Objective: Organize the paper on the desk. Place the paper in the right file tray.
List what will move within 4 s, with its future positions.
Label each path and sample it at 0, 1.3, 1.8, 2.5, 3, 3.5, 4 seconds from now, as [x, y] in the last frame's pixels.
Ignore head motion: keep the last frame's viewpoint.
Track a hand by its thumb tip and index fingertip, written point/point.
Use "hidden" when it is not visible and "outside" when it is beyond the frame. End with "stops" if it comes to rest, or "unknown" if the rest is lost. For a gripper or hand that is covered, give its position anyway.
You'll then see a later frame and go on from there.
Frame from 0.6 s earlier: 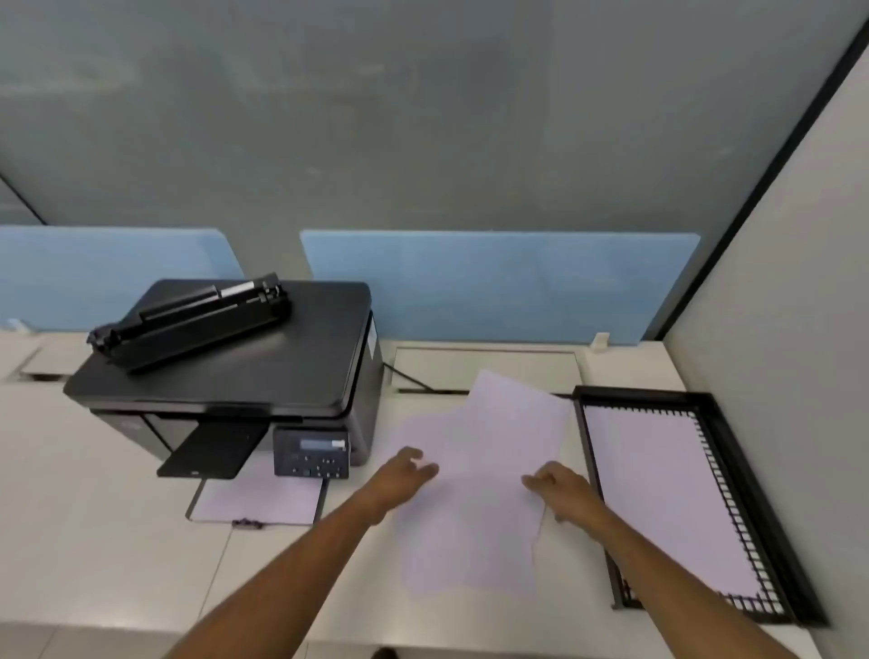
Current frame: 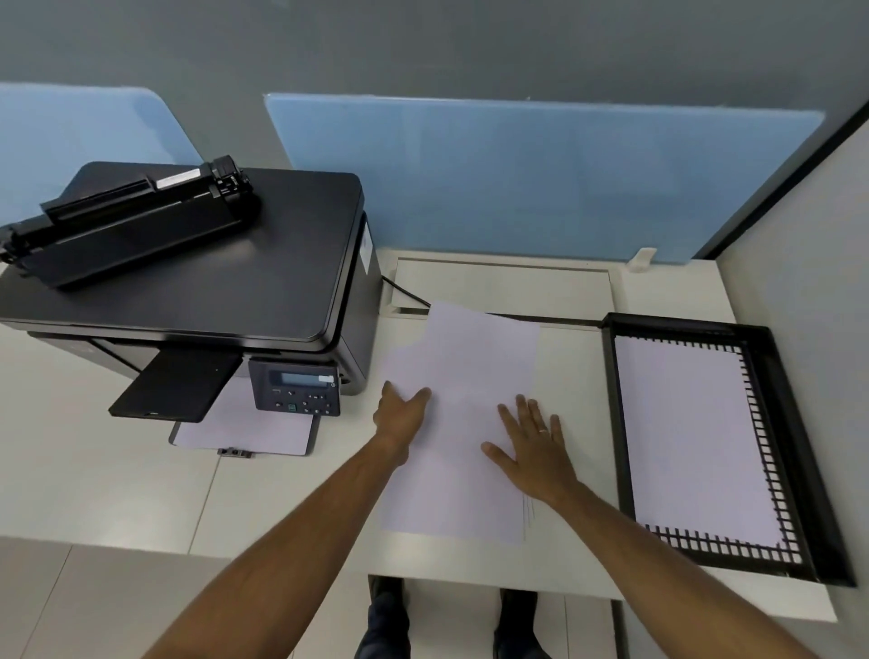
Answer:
stack of white paper sheets: [459, 419] [460, 415] [457, 413] [519, 295] [510, 342] [504, 339] [537, 324]
left hand: [425, 387]/[385, 384] [424, 398]/[396, 396] [422, 398]/[398, 398] [464, 314]/[467, 301] [480, 332]/[472, 303] [476, 341]/[468, 316] [506, 333]/[505, 321]
right hand: [490, 443]/[509, 402] [496, 376]/[510, 387] [480, 395]/[486, 390] [547, 337]/[558, 313] [533, 349]/[544, 327] [521, 355]/[533, 336] [572, 341]/[582, 325]

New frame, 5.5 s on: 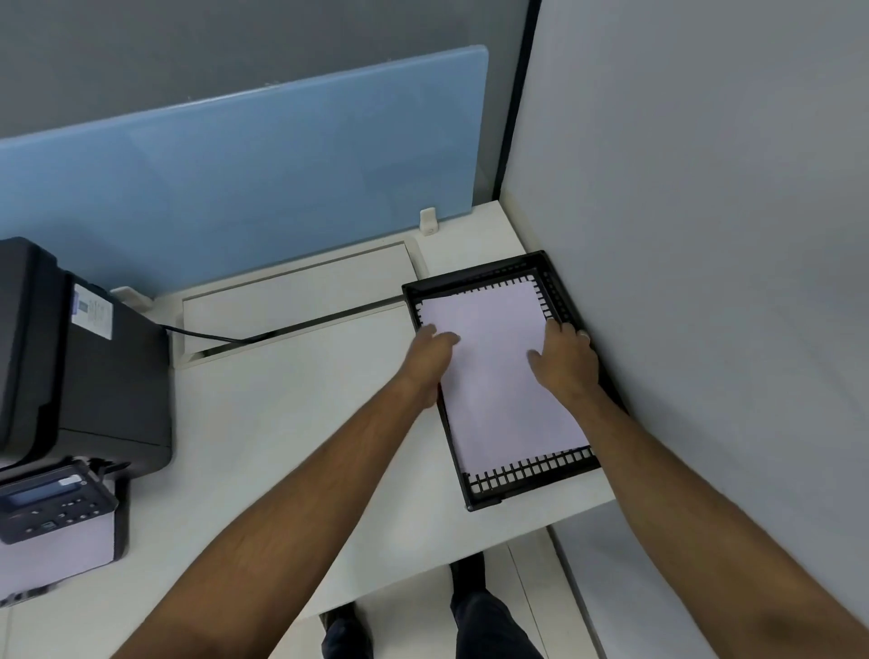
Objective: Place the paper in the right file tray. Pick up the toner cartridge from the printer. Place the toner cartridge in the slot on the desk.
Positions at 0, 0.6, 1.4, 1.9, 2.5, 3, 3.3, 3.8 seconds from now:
stack of white paper sheets: [502, 374] [348, 371] stops
black toner cartridge: outside outside outside outside [256, 229] [297, 277] [305, 291] [310, 293]
left hand: [451, 334]/[431, 326] outside outside outside outside/[138, 221] [147, 268]/[206, 288] [177, 278]/[224, 290] [176, 273]/[217, 285]
right hand: [527, 347]/[545, 326] outside/[9, 252] outside outside [327, 143]/[287, 192] [357, 221]/[339, 243] [352, 233]/[345, 255] [348, 235]/[347, 253]

